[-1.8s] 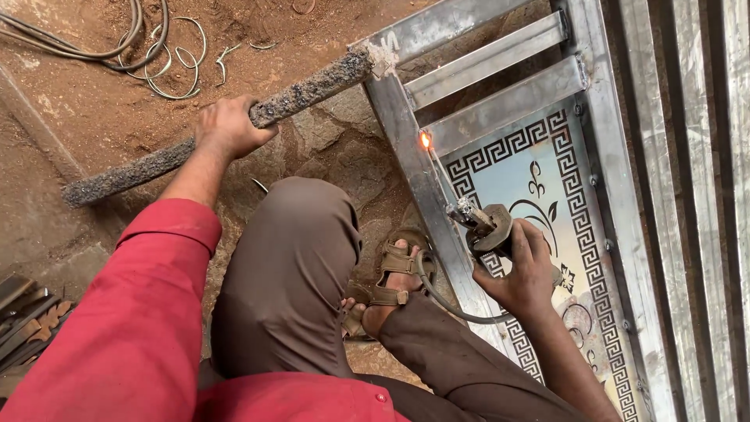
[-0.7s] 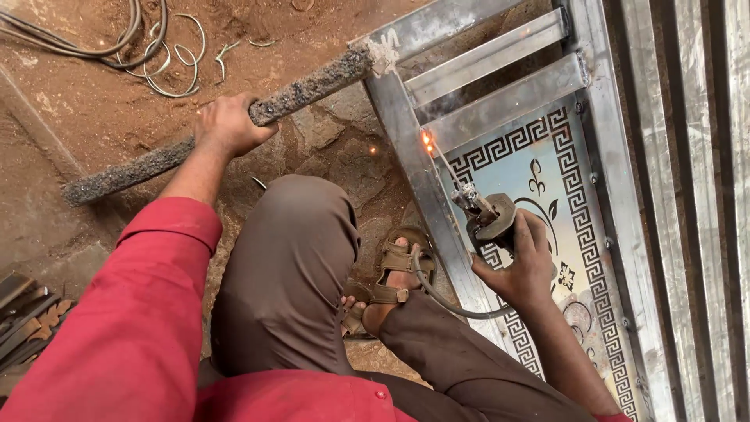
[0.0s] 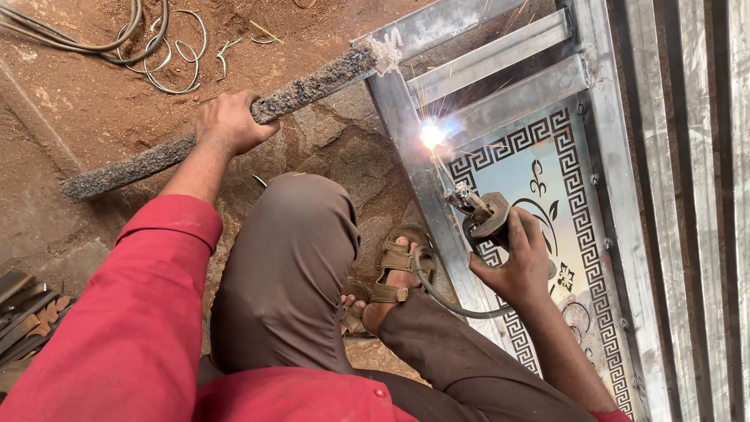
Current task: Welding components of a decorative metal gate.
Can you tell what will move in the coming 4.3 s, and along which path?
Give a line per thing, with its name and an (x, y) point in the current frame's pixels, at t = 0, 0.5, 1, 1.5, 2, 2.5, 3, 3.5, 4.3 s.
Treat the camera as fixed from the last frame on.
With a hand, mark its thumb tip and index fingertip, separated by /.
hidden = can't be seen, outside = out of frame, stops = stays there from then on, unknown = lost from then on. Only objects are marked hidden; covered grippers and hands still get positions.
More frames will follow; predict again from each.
welding electrode holder with rod: (489, 219) (492, 219) (488, 220) (494, 219) (488, 218) (488, 216) (489, 212) (486, 204) (488, 203)
right hand: (475, 254)/(509, 208) (477, 252)/(516, 208) (477, 253)/(509, 208) (479, 250)/(516, 205) (477, 252)/(508, 205) (475, 252)/(509, 205) (478, 246)/(510, 201) (477, 239)/(503, 191) (477, 237)/(508, 193)

